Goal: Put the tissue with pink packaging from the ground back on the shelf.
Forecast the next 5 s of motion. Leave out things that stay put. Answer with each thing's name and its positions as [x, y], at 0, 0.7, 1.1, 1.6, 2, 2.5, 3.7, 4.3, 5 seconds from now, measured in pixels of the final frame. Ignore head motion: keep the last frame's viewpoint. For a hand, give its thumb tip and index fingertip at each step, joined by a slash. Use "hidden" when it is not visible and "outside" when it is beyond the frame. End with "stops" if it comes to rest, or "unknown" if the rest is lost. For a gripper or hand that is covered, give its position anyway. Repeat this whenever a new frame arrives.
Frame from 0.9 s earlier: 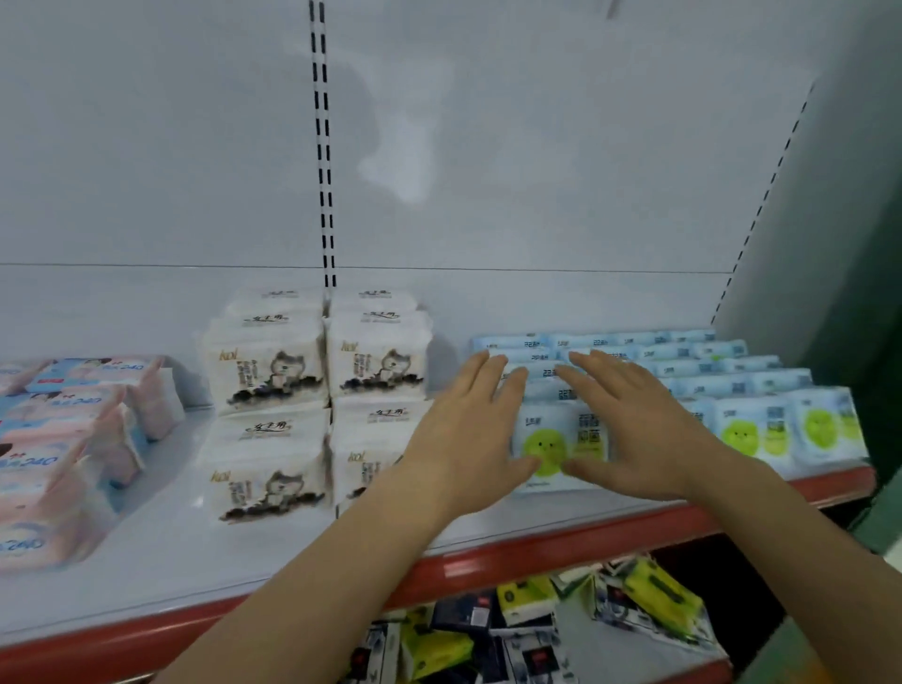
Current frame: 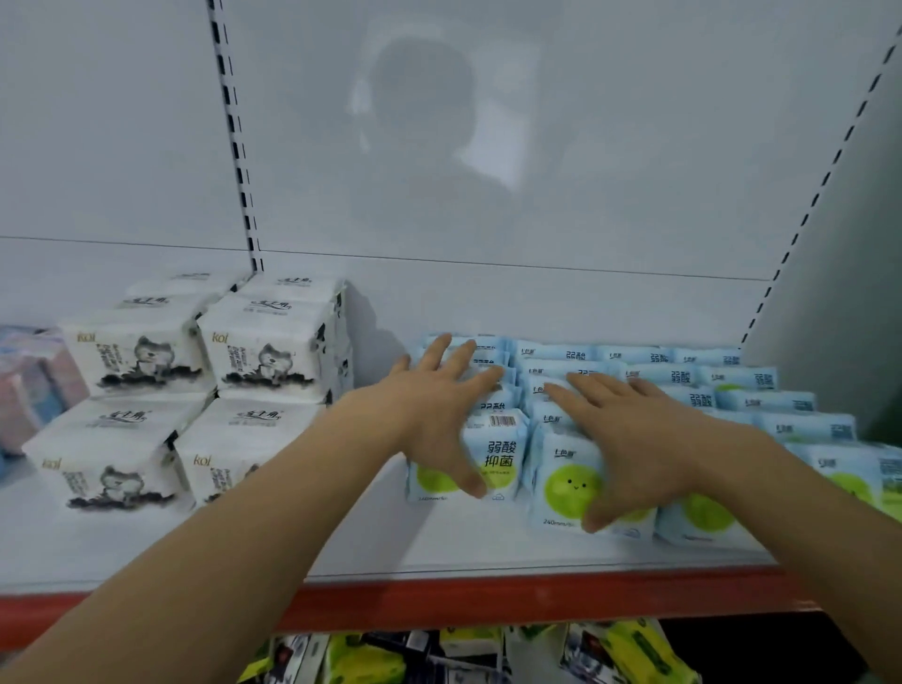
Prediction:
light blue pack with green smiley: [595, 482] [586, 458] [591, 454] [582, 452] stops
light blue pack with green smiley: [726, 494] [726, 494] [726, 494] [719, 482] [698, 460] [701, 453] stops
light blue pack with green smiley: [860, 491] [860, 491] [860, 491] [860, 491] [860, 491] [860, 491] [798, 454] [779, 448] [800, 448]
left hand: [483, 487]/[499, 358] [566, 486]/[561, 367] [591, 477]/[573, 364] [722, 519]/[700, 427] [709, 470]/[698, 386] [819, 461]/[794, 371] [826, 462]/[796, 372] [795, 470]/[777, 372] [824, 479]/[804, 358]
right hand: [573, 521]/[545, 372] [589, 496]/[557, 356] [602, 449]/[570, 346] [657, 382]/[631, 361] [666, 375]/[642, 369] [778, 368]/[751, 357] [794, 336]/[736, 349] [805, 351]/[756, 357] [843, 351]/[784, 352]

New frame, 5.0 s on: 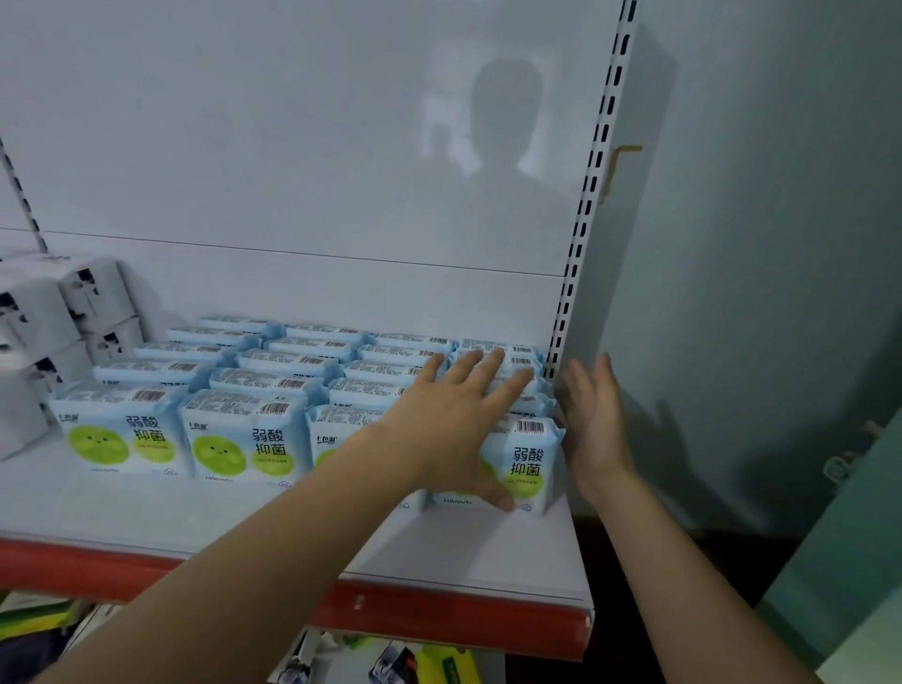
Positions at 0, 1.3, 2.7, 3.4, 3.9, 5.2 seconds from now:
light blue pack with green smiley: [123, 430] [123, 430] [160, 425] [153, 422] [170, 423] [128, 422]
light blue pack with green smiley: [364, 453] [362, 450] [332, 444] [332, 444] [332, 444] [367, 452]
left hand: [514, 498]/[530, 359] [326, 463]/[344, 344] [98, 303]/[158, 338] [140, 307]/[178, 336] [153, 333]/[175, 318] [398, 464]/[403, 376]
right hand: [590, 355]/[543, 354] [341, 471]/[375, 362] [111, 441]/[158, 338] [116, 452]/[155, 333] [217, 461]/[235, 345] [424, 482]/[420, 369]

